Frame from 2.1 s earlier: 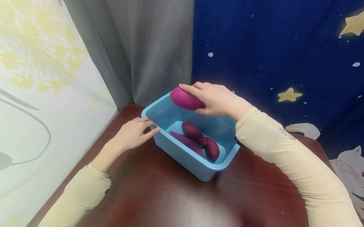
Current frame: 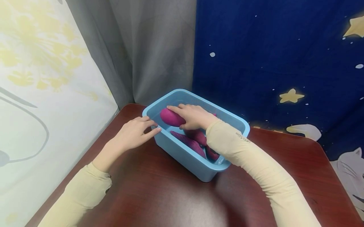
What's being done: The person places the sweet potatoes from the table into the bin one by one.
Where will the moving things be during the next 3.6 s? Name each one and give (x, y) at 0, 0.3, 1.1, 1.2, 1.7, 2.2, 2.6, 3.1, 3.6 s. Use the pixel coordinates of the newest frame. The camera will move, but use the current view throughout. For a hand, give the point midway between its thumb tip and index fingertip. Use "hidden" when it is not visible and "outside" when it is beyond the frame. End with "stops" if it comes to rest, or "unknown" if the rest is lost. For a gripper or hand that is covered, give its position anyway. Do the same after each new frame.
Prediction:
large magenta sweet potato: (179, 119) (178, 123) (184, 130) (184, 131) (186, 134) (187, 138) (187, 139) (193, 139) (193, 139)
right hand: (170, 118) (170, 122) (176, 129) (177, 129) (179, 132) (180, 137) (179, 136) (178, 129) (178, 121)

